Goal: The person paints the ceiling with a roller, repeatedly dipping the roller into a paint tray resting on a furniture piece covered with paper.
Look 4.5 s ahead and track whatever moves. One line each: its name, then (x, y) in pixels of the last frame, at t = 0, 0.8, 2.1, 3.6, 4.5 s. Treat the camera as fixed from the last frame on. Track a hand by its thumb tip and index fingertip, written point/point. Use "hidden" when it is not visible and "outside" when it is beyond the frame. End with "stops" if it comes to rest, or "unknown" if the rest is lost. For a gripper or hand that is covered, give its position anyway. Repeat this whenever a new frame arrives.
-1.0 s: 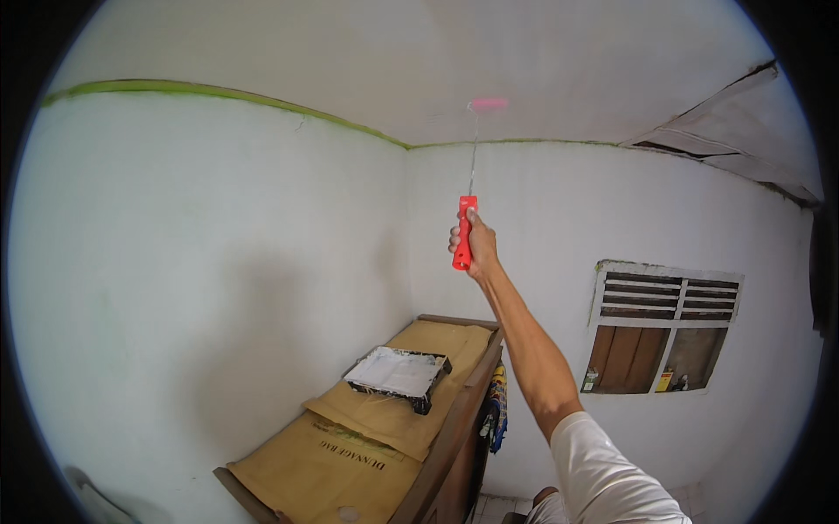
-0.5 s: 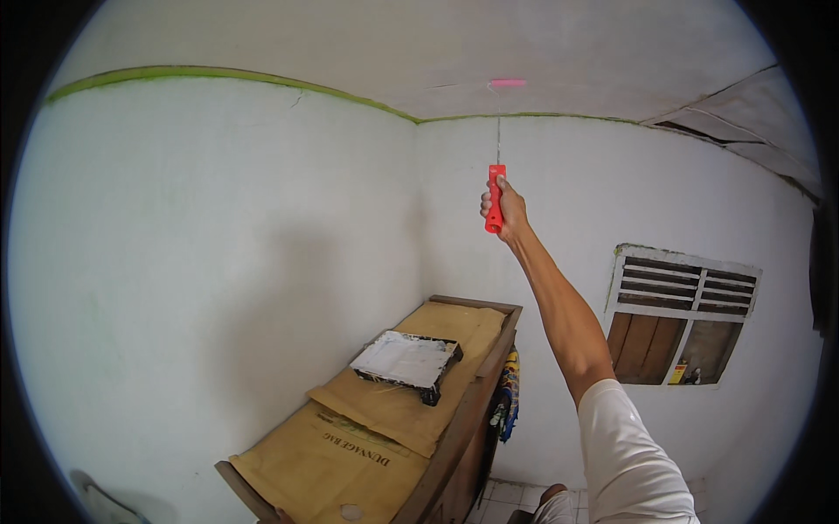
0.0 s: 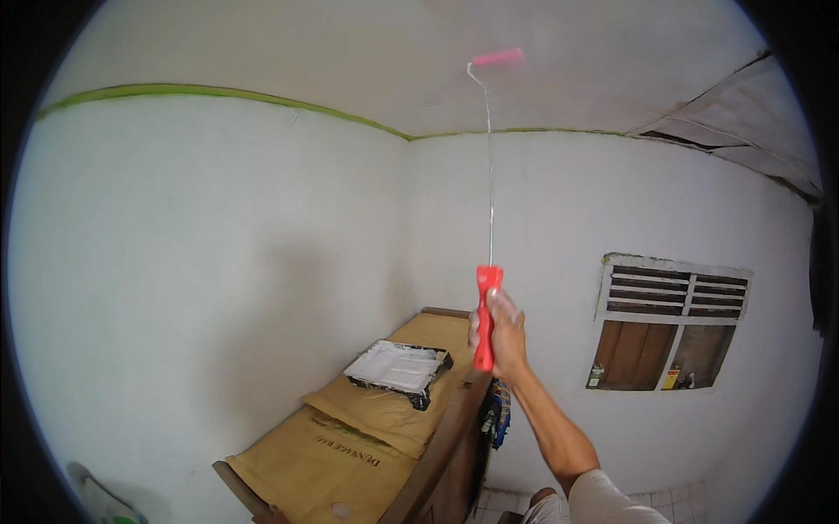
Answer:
pink paint roller with red handle: (490, 255) (364, 220) (319, 259) (354, 436) (360, 461)
left hand: (276, 504)/(257, 516) (277, 503)/(261, 515) (278, 503)/(258, 514) (276, 509)/(257, 521) (292, 523)/outside
right hand: (491, 288)/(478, 298) (360, 255)/(345, 271) (328, 352)/(320, 345) (382, 504)/(394, 500) (381, 511)/(392, 512)

